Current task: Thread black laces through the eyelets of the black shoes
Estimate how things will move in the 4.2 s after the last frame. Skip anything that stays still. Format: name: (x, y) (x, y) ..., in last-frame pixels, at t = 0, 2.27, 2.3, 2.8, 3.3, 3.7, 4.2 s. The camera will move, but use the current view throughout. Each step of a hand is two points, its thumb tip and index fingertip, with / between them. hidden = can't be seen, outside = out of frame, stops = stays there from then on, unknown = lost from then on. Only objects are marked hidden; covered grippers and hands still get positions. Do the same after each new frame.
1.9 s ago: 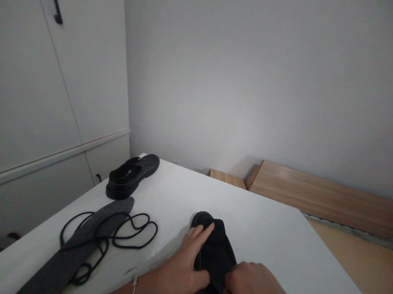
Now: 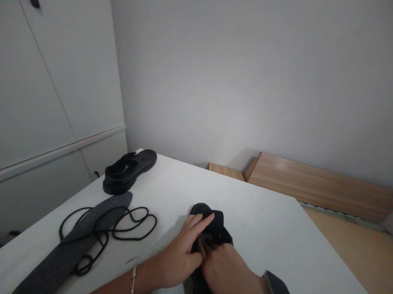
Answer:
black shoe: (208, 237) (197, 250) (199, 244) stops
black shoelace: (130, 224) (144, 234) (149, 239) outside (206, 211) (212, 225) (203, 220)
left hand: (191, 262)/(214, 217) (138, 237)/(144, 238) (147, 244)/(154, 246) (133, 203)/(135, 201) (86, 151)/(82, 151) (168, 189)/(170, 189) (178, 221)/(182, 226)
right hand: (206, 261)/(200, 258) (206, 279)/(200, 259) (206, 279)/(200, 259) (294, 226)/(279, 226) (324, 224)/(322, 223) (257, 219)/(251, 212) (222, 229)/(212, 226)

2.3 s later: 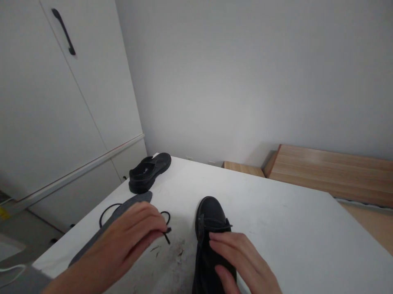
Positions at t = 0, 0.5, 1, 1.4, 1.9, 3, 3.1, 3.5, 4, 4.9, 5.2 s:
black shoe: (212, 243) (212, 243) (212, 243) (212, 243) (212, 243) (212, 243) (212, 243) (213, 235) (212, 238) (209, 254) (213, 242)
black shoelace: (163, 226) (193, 287) (214, 204) (224, 219) (216, 215) (214, 214) (216, 213) (216, 221) (216, 215) (222, 216) (223, 218)
left hand: (161, 229)/(168, 232) (144, 192)/(146, 191) (111, 156)/(109, 156) (179, 185)/(181, 185) (192, 215)/(196, 220) (197, 214)/(201, 221) (198, 215)/(207, 215) (206, 222)/(204, 221) (206, 216)/(208, 220) (229, 186)/(217, 189) (222, 208)/(219, 205)
right hand: (216, 265)/(208, 245) (305, 215)/(289, 216) (360, 218)/(356, 217) (271, 212)/(265, 206) (236, 223)/(225, 220) (234, 226)/(222, 220) (233, 227)/(221, 219) (223, 225)/(217, 226) (229, 220)/(216, 219) (231, 207)/(233, 211) (234, 209)/(231, 206)

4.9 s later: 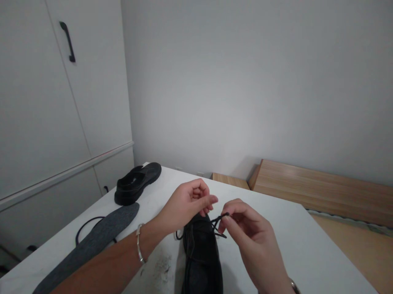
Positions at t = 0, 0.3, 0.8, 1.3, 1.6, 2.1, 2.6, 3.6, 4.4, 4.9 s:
black shoe: (202, 256) (203, 253) (201, 256) (202, 255) (202, 255) (202, 251) (202, 251) (202, 251) (202, 251) (202, 246)
black shoelace: (212, 225) (214, 225) (232, 216) (225, 189) (242, 178) (245, 176) (216, 221) (202, 232) (203, 234) (206, 236)
left hand: (219, 196)/(209, 199) (211, 219)/(208, 216) (216, 217)/(213, 225) unknown
right hand: (222, 214)/(223, 217) (223, 216)/(222, 213) (261, 198)/(265, 193) (256, 138)/(263, 132) unknown

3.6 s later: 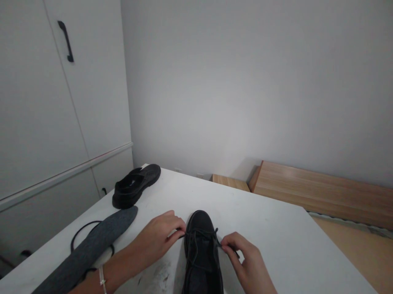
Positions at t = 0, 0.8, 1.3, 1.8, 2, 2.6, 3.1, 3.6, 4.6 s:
black shoe: (202, 254) (202, 254) (202, 253) (204, 260) (205, 269) (203, 265) stops
black shoelace: (203, 238) (203, 240) (206, 242) (208, 236) (212, 236) (227, 239) (221, 237) (214, 230) (203, 240)
left hand: (180, 230)/(184, 236) (185, 237)/(188, 242) (199, 253)/(201, 245) (197, 238)/(205, 246) (203, 233)/(209, 236) (233, 210)/(236, 211) (229, 221)/(241, 215) (203, 214)/(219, 214) (140, 203)/(138, 204)
right hand: (223, 243)/(221, 251) (221, 244)/(215, 251) (216, 259)/(207, 240) (220, 248)/(206, 242) (217, 236)/(208, 237) (237, 215)/(240, 220) (225, 215)/(229, 210) (236, 210)/(235, 211) (304, 248)/(303, 246)

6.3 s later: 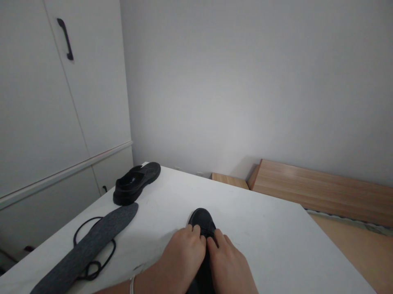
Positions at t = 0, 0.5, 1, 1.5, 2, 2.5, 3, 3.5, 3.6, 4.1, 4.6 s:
black shoelace: (206, 238) (218, 242) (213, 231) (211, 237) (204, 240) (205, 243) (206, 240) (208, 239) (206, 237) (205, 237) (205, 234)
left hand: (191, 243)/(199, 248) (205, 207)/(210, 215) (224, 233)/(225, 228) (219, 227)/(223, 231) (167, 213)/(167, 221) (185, 240)/(195, 247) (193, 239)/(192, 249) (192, 262)/(203, 254) (189, 260)/(205, 255) (197, 251)/(200, 259) (200, 218)/(204, 223)
right hand: (220, 252)/(205, 247) (256, 221)/(252, 220) (219, 221)/(216, 223) (220, 225)/(219, 228) (263, 240)/(254, 244) (225, 253)/(221, 261) (230, 253)/(217, 256) (229, 256)/(214, 255) (222, 258)/(209, 257) (216, 256)/(202, 250) (215, 235)/(206, 232)

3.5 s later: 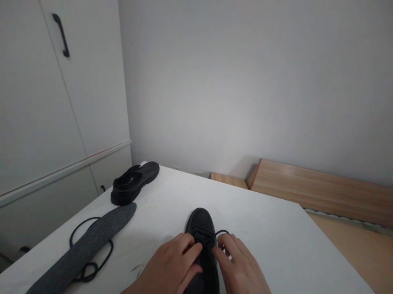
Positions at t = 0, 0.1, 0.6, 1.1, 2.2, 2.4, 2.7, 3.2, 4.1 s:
black shoelace: (206, 239) (205, 238) (204, 237) (204, 235) (209, 240) (207, 239) (203, 241) (211, 238) (212, 251)
left hand: (190, 263)/(201, 255) (187, 261)/(203, 255) (195, 252)/(199, 260) (198, 218)/(203, 224) (206, 252)/(217, 261) (199, 242)/(210, 253) (179, 236)/(178, 244) (218, 242)/(217, 247) (199, 255)/(206, 259)
right hand: (228, 257)/(213, 256) (221, 259)/(208, 257) (214, 257)/(201, 251) (213, 236)/(204, 233) (209, 240)/(210, 244) (215, 237)/(219, 240) (239, 242)/(245, 250) (221, 236)/(218, 237) (223, 256)/(211, 248)

